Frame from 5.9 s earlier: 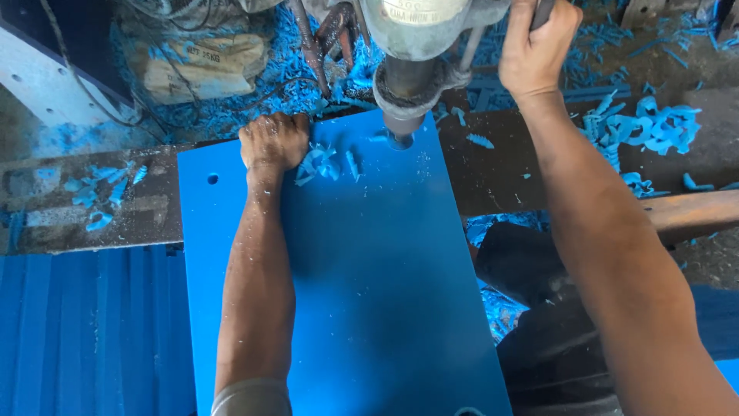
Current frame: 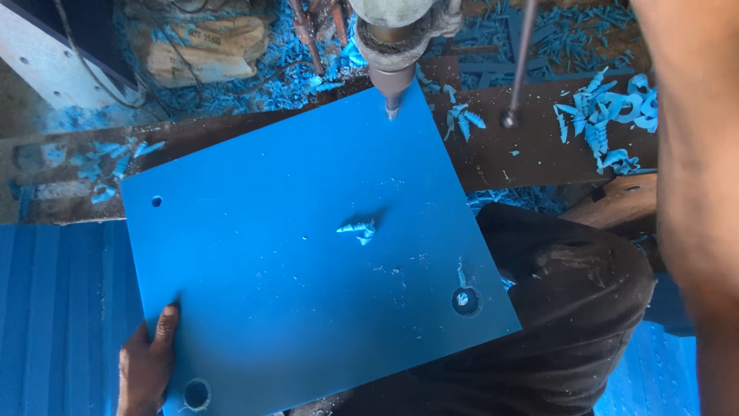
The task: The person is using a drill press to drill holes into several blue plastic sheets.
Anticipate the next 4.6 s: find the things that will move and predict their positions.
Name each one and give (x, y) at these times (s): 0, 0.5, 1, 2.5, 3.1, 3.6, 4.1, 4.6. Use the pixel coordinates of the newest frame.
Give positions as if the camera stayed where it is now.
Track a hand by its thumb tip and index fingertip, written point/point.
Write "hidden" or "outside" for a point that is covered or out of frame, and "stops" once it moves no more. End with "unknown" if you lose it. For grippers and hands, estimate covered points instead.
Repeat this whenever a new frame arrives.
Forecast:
drill press metal feed lever: (521, 64) (521, 64) hidden (548, 19) (546, 13) stops
left hand: (173, 310)/(166, 313) (287, 120)/(266, 113) (308, 108)/(296, 124) (312, 106)/(299, 120) (309, 111)/(299, 120) stops

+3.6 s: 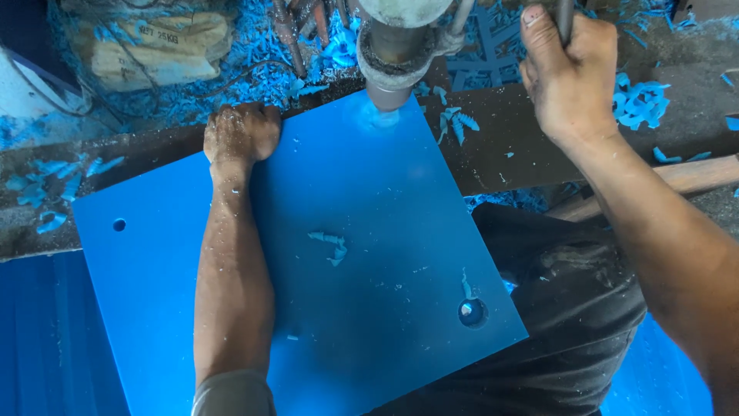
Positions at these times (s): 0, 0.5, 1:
right hand: (529, 15)/(540, 67) (522, 16)/(529, 64) (520, 14)/(525, 61)

